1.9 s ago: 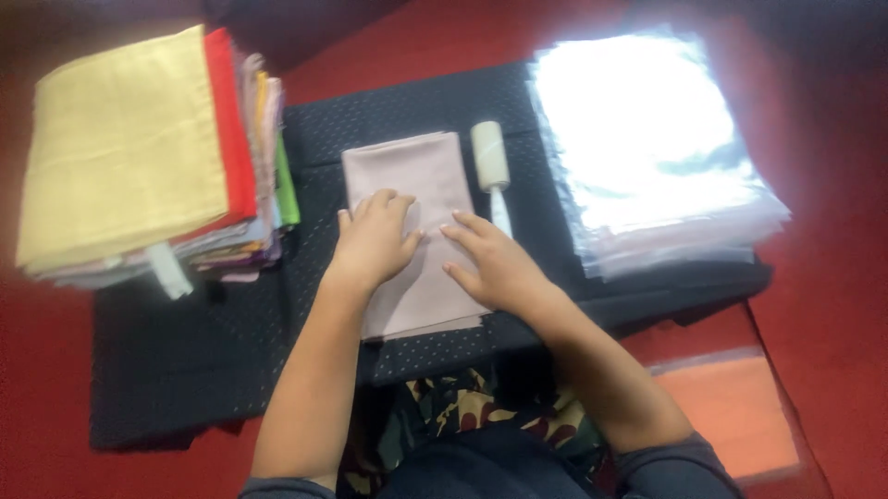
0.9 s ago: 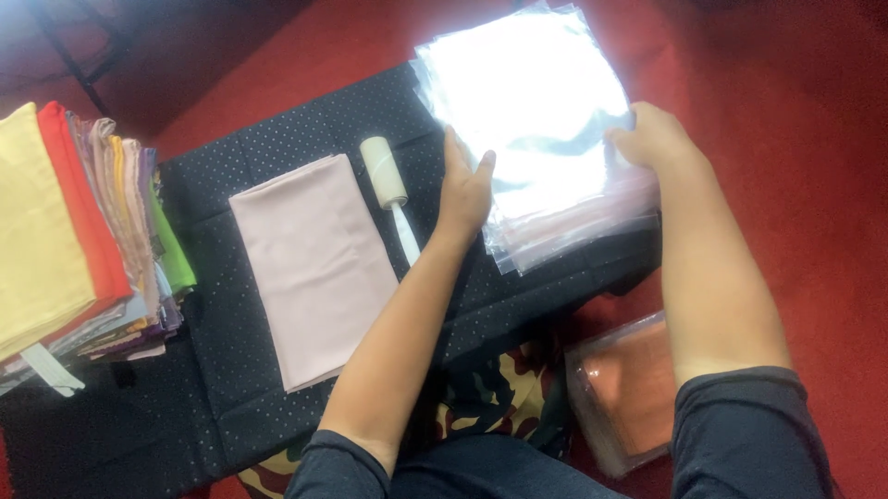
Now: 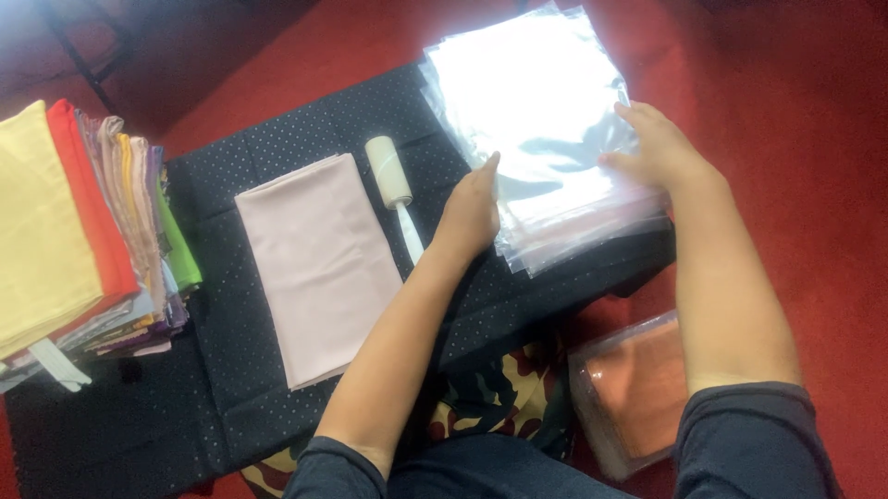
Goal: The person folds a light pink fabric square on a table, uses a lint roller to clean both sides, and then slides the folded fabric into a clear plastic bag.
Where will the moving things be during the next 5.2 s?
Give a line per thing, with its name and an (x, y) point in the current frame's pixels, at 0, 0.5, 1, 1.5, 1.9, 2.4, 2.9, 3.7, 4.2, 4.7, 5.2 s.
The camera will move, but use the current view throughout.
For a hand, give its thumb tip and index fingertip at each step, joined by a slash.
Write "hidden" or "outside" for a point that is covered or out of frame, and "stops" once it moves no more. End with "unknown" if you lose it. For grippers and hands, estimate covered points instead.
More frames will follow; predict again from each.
clear plastic zip bag: (542, 125) (542, 125) (542, 125) (542, 125) (545, 135) (549, 146) (369, 180) (316, 225) (311, 219) (294, 218) (302, 215)
white lint roller: (397, 197) (397, 197) (397, 197) (397, 197) (397, 197) (397, 197) (397, 197) (397, 200) (410, 187) (497, 144) (452, 162)
left hand: (486, 201)/(491, 159) (484, 200)/(476, 161) (482, 202)/(491, 155) (507, 216)/(519, 209) (504, 198)/(510, 193) (481, 162)/(507, 148) (300, 160)/(308, 158) (362, 318)/(354, 313) (349, 312)/(351, 310) (340, 309)/(343, 307) (346, 305)/(349, 301)
right hand: (603, 163)/(619, 111) (592, 153)/(620, 106) (590, 148)/(616, 95) (602, 206)/(591, 196) (593, 217)/(592, 188) (605, 235)/(592, 233) (414, 288)/(411, 291) (428, 226)/(439, 216) (450, 219)/(456, 205) (532, 170)/(532, 159) (415, 254)/(419, 242)

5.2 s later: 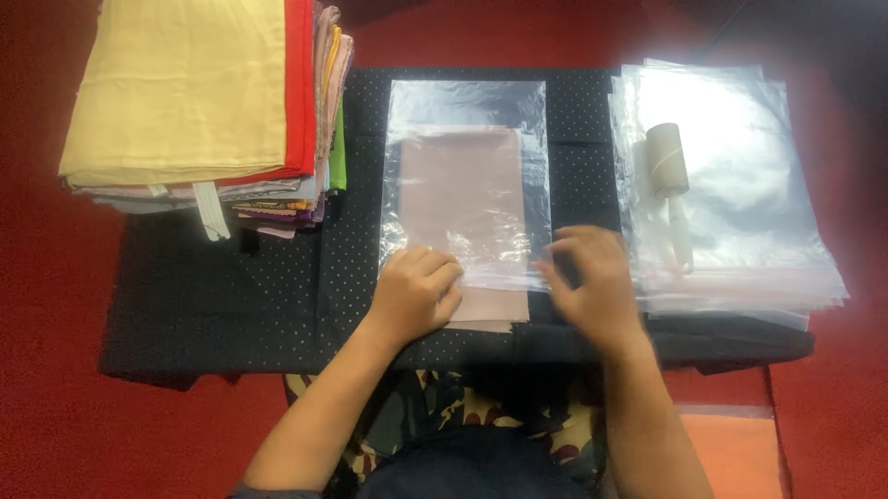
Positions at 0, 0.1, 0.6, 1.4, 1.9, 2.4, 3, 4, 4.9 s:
folded light pink fabric: (462, 226) (462, 226) (462, 226) (462, 226) (462, 226) (462, 226) (462, 226) (462, 252) (461, 244)
clear plastic zip bag: (466, 183) (469, 180) (477, 174) (464, 157) (470, 124) (472, 114) (483, 97) (473, 117) (466, 112)
left hand: (453, 280)/(456, 277) (459, 274)/(461, 274) (400, 258)/(411, 254) (406, 238)/(404, 235) (429, 153)/(430, 162) (431, 163)/(423, 154) (423, 184)/(420, 128) (431, 180)/(436, 172) (408, 167)/(400, 136)
right hand: (539, 260)/(549, 251) (477, 292)/(485, 273) (537, 262)/(527, 259) (547, 229)/(539, 237) (556, 157)/(537, 149) (533, 152)/(538, 134) (536, 133)/(553, 104) (533, 144)/(532, 108) (523, 152)/(511, 124)

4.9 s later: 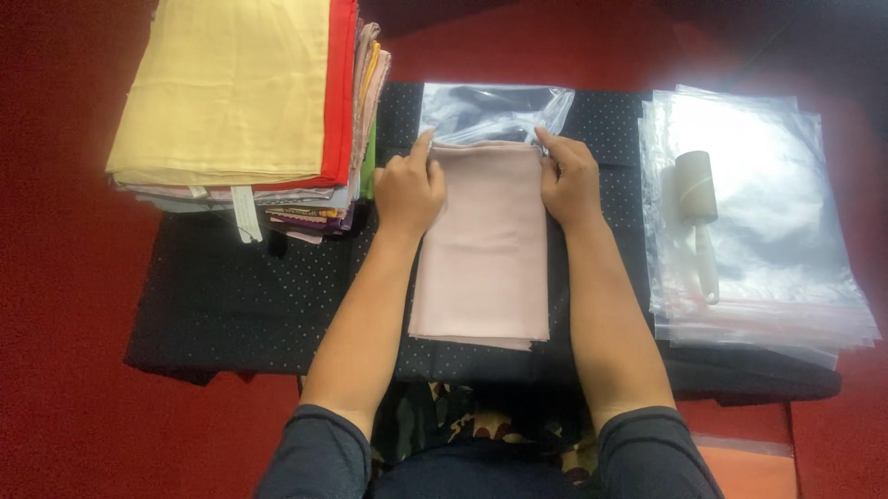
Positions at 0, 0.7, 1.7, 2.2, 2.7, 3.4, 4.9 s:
clear plastic zip bag: (494, 115) (498, 113) (486, 122) (487, 122) (488, 123) (488, 132) (496, 140)
left hand: (434, 166)/(428, 136) (424, 150)/(424, 146) (433, 161)/(427, 152) (426, 162)/(422, 148) (448, 165)/(428, 157) (421, 161)/(406, 131) (406, 177)/(415, 160)
right hand: (548, 157)/(538, 129) (540, 166)/(530, 130) (539, 157)/(545, 138) (547, 156)/(556, 129) (551, 159)/(561, 124) (585, 176)/(583, 142) (580, 194)/(576, 179)

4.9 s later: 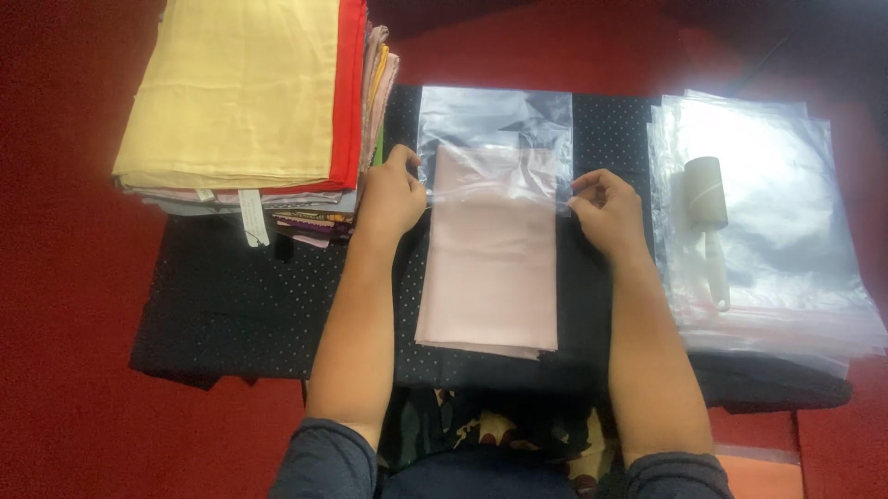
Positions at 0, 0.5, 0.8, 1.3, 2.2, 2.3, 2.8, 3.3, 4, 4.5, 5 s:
folded light pink fabric: (491, 249) (491, 249) (491, 249) (491, 249) (491, 249) (491, 249) (489, 240) (494, 192) (493, 197) (495, 217) (492, 228)
clear plastic zip bag: (495, 147) (496, 158) (494, 164) (487, 156) (492, 151) (492, 150) (491, 152) (493, 151) (493, 150) (494, 160) (490, 169)
left hand: (405, 184)/(414, 167) (405, 199)/(412, 192) (411, 215)/(419, 216) (424, 234)/(433, 200) (454, 202)/(457, 193) (455, 205)/(456, 195) (469, 205)/(478, 204) (472, 213)/(477, 210) (437, 204)/(423, 168) (432, 223)/(438, 192) (481, 280)/(485, 250)
right hand: (579, 201)/(575, 187) (583, 219)/(575, 207) (579, 229)/(572, 218) (532, 231)/(536, 212) (442, 292)/(437, 253) (432, 322)/(415, 274) (452, 242)/(477, 224) (464, 231)/(480, 238) (553, 210)/(576, 188) (545, 248)/(576, 206) (494, 294)/(497, 276)

